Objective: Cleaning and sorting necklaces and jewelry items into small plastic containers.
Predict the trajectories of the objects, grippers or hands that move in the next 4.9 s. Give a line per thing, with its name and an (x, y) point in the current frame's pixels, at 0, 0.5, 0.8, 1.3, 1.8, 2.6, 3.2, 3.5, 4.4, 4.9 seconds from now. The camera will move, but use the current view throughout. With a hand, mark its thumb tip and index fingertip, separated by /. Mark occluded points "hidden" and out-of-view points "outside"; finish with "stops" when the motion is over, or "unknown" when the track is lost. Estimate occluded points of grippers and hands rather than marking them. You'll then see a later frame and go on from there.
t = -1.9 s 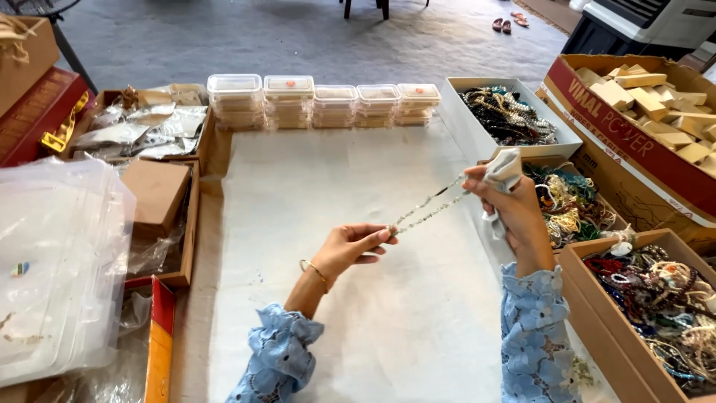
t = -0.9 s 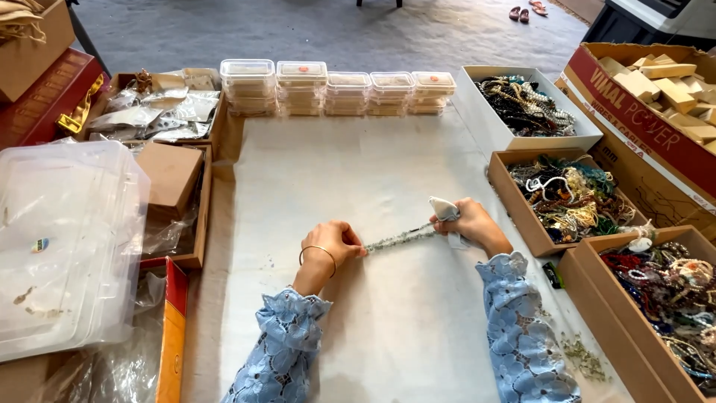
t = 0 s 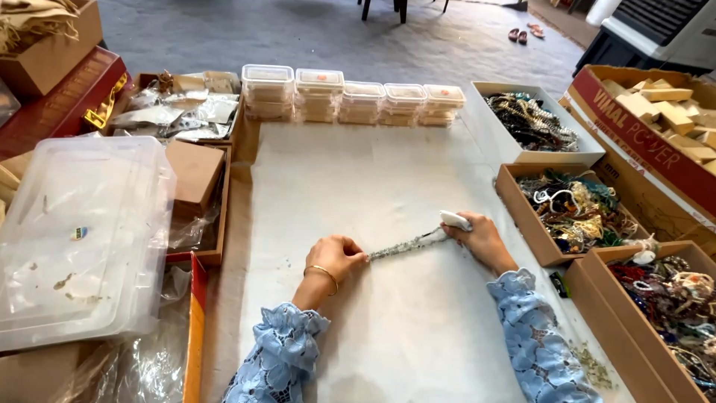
pale green chip bead necklace: (405, 246) (417, 243) (406, 244) (419, 244) (418, 246) (425, 240) (413, 248) (415, 248) (415, 246) (421, 244)
white cleaning cloth: (455, 221) (464, 210) (400, 224) (447, 224) (442, 229) (393, 259) (446, 231) (460, 232) (465, 231) (377, 252)
left hand: (367, 259)/(358, 257) (374, 264)/(364, 258) (388, 261)/(384, 255) (387, 265)/(381, 265) (384, 265)/(372, 252) (383, 263)/(373, 254) (383, 265)/(376, 255) (378, 264)/(375, 259) (383, 267)/(373, 257) (379, 264)/(368, 256)
right hand: (442, 230)/(445, 225) (451, 224)/(463, 209) (407, 232)/(406, 219) (452, 231)/(449, 223) (454, 234)/(442, 226) (420, 258)/(396, 246) (454, 236)/(448, 217) (465, 232)/(458, 225) (476, 237)/(467, 218) (400, 272)/(378, 251)

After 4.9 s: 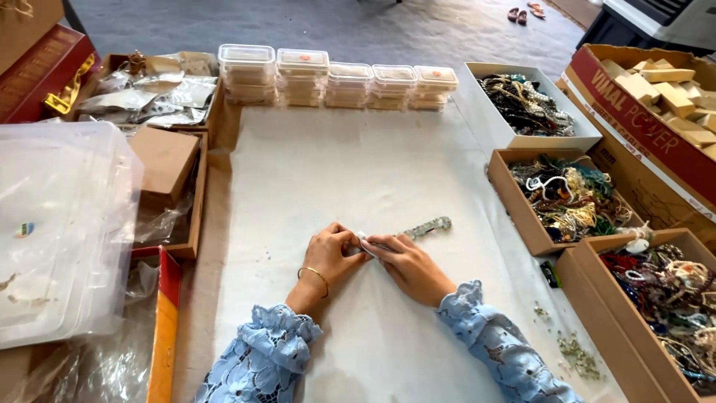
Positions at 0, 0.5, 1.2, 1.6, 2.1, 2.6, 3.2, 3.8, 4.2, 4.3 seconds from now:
pale green chip bead necklace: (412, 233) (404, 238) (398, 241) (407, 239) (401, 239) (401, 236) (405, 233) (404, 235) (411, 229) (397, 238)
white cleaning cloth: (365, 242) (418, 216) (387, 230) (439, 221) (439, 221) (441, 213) (437, 217) (428, 216) (374, 242) (404, 226)
right hand: (389, 262)/(366, 241) (434, 229)/(422, 213) (413, 246)/(395, 228) (452, 227)/(441, 213) (451, 226)/(442, 212) (450, 219)/(446, 206) (453, 231)/(429, 214) (445, 227)/(425, 211) (399, 256)/(375, 236) (423, 238)/(404, 221)

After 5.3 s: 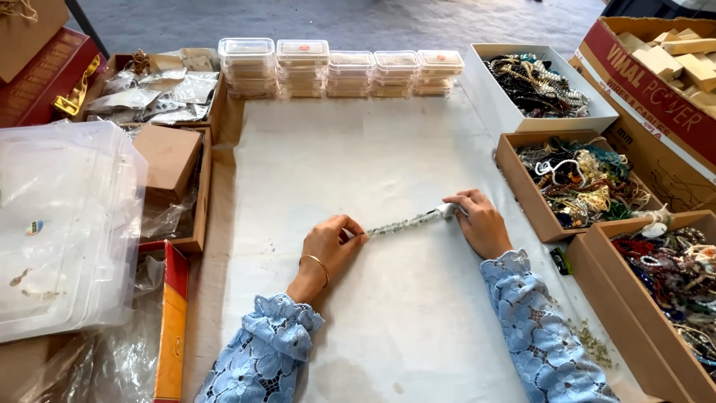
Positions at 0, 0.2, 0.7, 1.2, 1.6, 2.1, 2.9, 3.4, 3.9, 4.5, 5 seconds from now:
white cleaning cloth: (450, 209) (457, 209) (431, 187) (425, 204) (375, 230) (438, 204) (478, 215) (464, 208) (422, 211) (419, 209) (384, 223)
right hand: (457, 211)/(447, 200) (461, 206)/(451, 199) (442, 206)/(433, 194) (443, 217)/(425, 202) (397, 246)/(374, 227) (445, 211)/(436, 202) (481, 196)/(484, 190) (469, 215)/(461, 210) (431, 227)/(423, 219) (432, 219)/(420, 212) (399, 241)/(374, 225)

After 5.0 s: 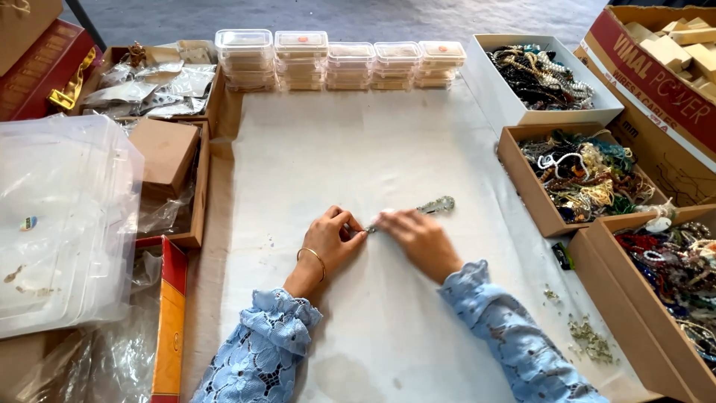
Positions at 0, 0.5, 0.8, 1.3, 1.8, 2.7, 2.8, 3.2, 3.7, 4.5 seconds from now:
pale green chip bead necklace: (418, 210) (412, 213) (408, 213) (408, 214) (404, 214) (410, 209) (410, 209) (398, 217) (415, 208) (402, 216)
white cleaning cloth: (384, 217) (363, 228) (447, 199) (462, 206) (456, 211) (460, 205) (456, 201) (418, 207) (379, 232) (438, 207)
right hand: (398, 235)/(373, 219) (387, 241)/(370, 220) (453, 201)/(443, 187) (453, 207)/(452, 195) (440, 212)/(443, 205) (453, 211)/(461, 195) (446, 201)/(458, 192) (434, 212)/(421, 205) (400, 236)/(375, 218) (445, 209)/(428, 203)

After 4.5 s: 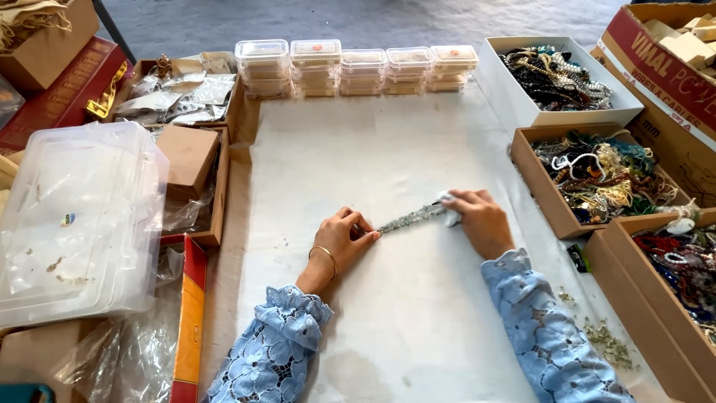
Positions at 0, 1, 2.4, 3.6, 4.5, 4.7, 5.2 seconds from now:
pale green chip bead necklace: (413, 217) (427, 210) (423, 206) (425, 206) (410, 215) stops
white cleaning cloth: (449, 208) (389, 216) (376, 223) (382, 220) (436, 200) (376, 230) (466, 196)
right hand: (456, 210)/(439, 204) (407, 229)/(390, 217) (406, 236)/(381, 221) (411, 234)/(383, 217) (451, 208)/(436, 194) (402, 241)/(375, 224) (476, 192)/(466, 180)

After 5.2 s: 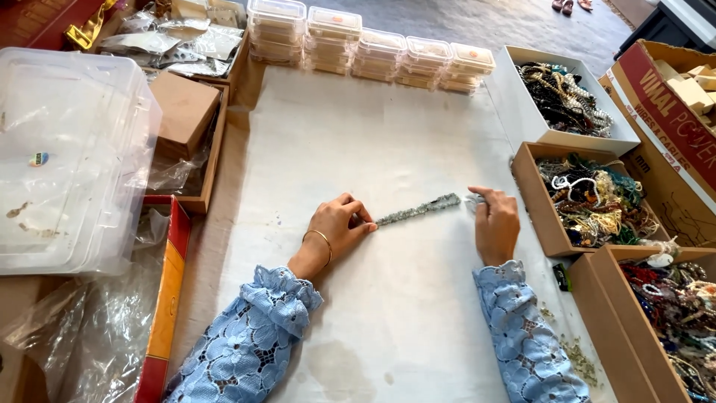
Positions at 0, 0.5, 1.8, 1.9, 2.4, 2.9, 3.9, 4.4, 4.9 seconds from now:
pale green chip bead necklace: (417, 210) (417, 210) (412, 212) (404, 214) (412, 208) (412, 210) (396, 198) (425, 195) (427, 186)
white cleaning cloth: (473, 203) (471, 215) (460, 208) (432, 205) (451, 207) (451, 206) (516, 213) stops
left hand: (375, 226)/(366, 223) (376, 227)/(372, 216) (371, 222)/(369, 212) (372, 223)/(368, 213) (372, 223)/(368, 221) (373, 223)/(370, 223) (406, 153)/(407, 153) (414, 171)/(414, 180) (408, 152)/(416, 160)
right hand: (480, 200)/(471, 187) (456, 208)/(460, 199) (470, 194)/(476, 187) (427, 207)/(436, 190) (456, 211)/(444, 196) (460, 213)/(445, 197) (427, 170)/(421, 166) (441, 158)/(437, 154) (442, 157)/(444, 154)

